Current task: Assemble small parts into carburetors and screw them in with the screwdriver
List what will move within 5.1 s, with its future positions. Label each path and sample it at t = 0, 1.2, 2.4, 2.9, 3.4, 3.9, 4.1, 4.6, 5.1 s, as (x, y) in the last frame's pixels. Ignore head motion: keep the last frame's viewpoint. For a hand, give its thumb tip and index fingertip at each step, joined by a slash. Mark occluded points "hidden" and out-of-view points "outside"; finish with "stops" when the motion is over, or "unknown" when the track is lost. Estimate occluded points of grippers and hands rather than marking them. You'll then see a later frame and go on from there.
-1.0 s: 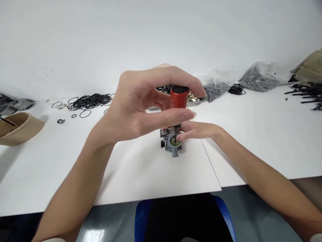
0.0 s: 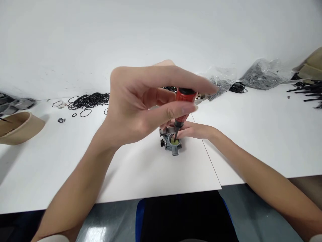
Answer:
red-handled screwdriver: (182, 113) (179, 108) (184, 108) (178, 114) (179, 112) (181, 115) (188, 113) (178, 118) (180, 114)
left hand: (193, 109)/(218, 85) (197, 111)/(216, 96) (198, 117)/(223, 93) (195, 129)/(214, 116) (194, 124)/(211, 106) (200, 129)/(219, 115) (200, 125)/(229, 82) (201, 132)/(211, 110) (198, 127)/(214, 115)

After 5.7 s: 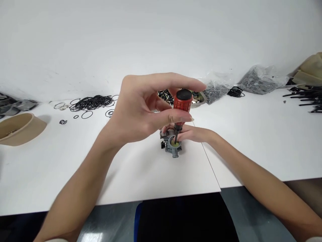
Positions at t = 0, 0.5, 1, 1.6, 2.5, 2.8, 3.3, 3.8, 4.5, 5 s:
red-handled screwdriver: (181, 110) (183, 112) (188, 114) (199, 120) (176, 112) (180, 113) (185, 115) (186, 114) (178, 111) (180, 112)
left hand: (192, 117)/(207, 90) (202, 123)/(210, 107) (206, 130)/(191, 116) (200, 128)/(239, 108) (200, 118)/(205, 97) (201, 117)/(179, 107) (207, 122)/(197, 110) (201, 110)/(217, 103) (190, 115)/(194, 103) (192, 116)/(209, 102)

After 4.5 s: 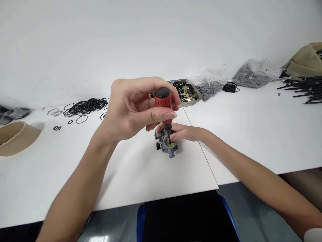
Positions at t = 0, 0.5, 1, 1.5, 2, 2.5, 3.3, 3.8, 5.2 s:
red-handled screwdriver: (166, 112) (166, 114) hidden (94, 80) hidden hidden (164, 107) (172, 121) (186, 110)
gray carburetor with brass plate: (168, 143) (169, 143) (168, 142) (187, 117) hidden hidden hidden hidden hidden
gray carburetor body: hidden hidden hidden hidden hidden hidden (51, 122) (51, 122) (173, 138)
left hand: (177, 116)/(182, 103) (177, 117)/(194, 102) unknown
right hand: (169, 140)/(158, 134) (168, 136)/(158, 132) (164, 153)/(161, 145) (192, 121)/(190, 117) (268, 105)/(272, 103) (245, 100)/(241, 95) (162, 125)/(162, 108) (168, 121)/(164, 120) (181, 109)/(179, 110)

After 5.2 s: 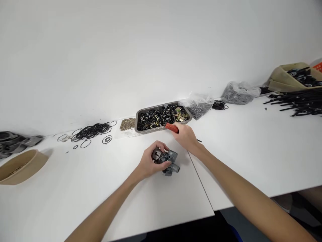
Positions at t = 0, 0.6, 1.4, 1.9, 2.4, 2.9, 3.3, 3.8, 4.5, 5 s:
red-handled screwdriver: (179, 131) (169, 139) (167, 141) stops
gray carburetor body: (166, 161) (157, 165) (163, 164) stops
thin brass shaft: hidden hidden hidden hidden (176, 115) (171, 111) (146, 128) (138, 140) (147, 149) (149, 149)
left hand: (171, 162)/(163, 153) (154, 168)/(153, 159) (160, 177)/(165, 150) (152, 147)/(154, 147) (151, 147)/(154, 148) (152, 147)/(154, 148) (147, 142)/(147, 136) (139, 138)/(138, 141) (151, 150)/(149, 150) (152, 151)/(152, 152)
right hand: (174, 131)/(173, 132) (166, 142)/(166, 141) (180, 108)/(178, 108) (178, 117)/(176, 116) (180, 114)/(177, 114) (176, 112)/(175, 110) (153, 129)/(150, 126) (141, 144)/(142, 140) (173, 118)/(170, 117) (173, 121)/(171, 118)

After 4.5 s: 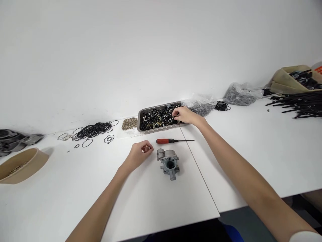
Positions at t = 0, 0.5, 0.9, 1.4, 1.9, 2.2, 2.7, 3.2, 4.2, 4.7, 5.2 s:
gray carburetor body: (169, 163) (169, 163) (169, 163) (169, 163) (169, 163) (169, 163) (169, 163) (169, 163) (169, 163) (169, 164) (167, 154)
thin brass shaft: (150, 149) (152, 148) (150, 147) (151, 143) (149, 143) (148, 142) (148, 142) (150, 142) (140, 137) (145, 140) (155, 148)
small black plastic lever: hidden hidden hidden (154, 129) (147, 138) (146, 138) (147, 139) (150, 139) (140, 134) (144, 136) (151, 141)
left hand: (154, 149)/(152, 150) (155, 151)/(155, 152) (154, 148)/(154, 149) (156, 148)/(150, 152) (155, 147)/(146, 151) (154, 145)/(146, 150) (153, 144)/(147, 148) (154, 144)/(151, 143) (140, 132)/(142, 140) (144, 135)/(146, 144) (151, 143)/(150, 147)
right hand: (176, 118)/(173, 117) (176, 120)/(174, 118) (176, 119)/(178, 117) (156, 133)/(156, 127) (150, 143)/(152, 139) (151, 142)/(151, 139) (151, 139)/(150, 139) (152, 133)/(151, 135) (153, 148)/(156, 144) (156, 154)/(156, 156) (161, 139)/(162, 141)

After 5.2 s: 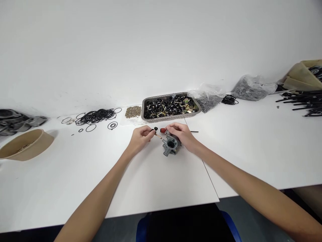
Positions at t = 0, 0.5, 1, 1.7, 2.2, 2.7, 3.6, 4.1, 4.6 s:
thin brass shaft: (158, 136) (160, 137) (160, 137) (160, 138) (160, 137) (166, 140) (171, 147) stops
small black plastic lever: (155, 129) (156, 130) (156, 129) (155, 130) (154, 130) (162, 137) (162, 144) stops
left hand: (156, 131)/(153, 136) (157, 132)/(154, 137) (157, 132)/(153, 136) (156, 133)/(154, 135) (155, 133)/(153, 136) (160, 136)/(157, 144) (160, 143)/(160, 147) (160, 144)/(161, 143) (162, 143)/(161, 142)

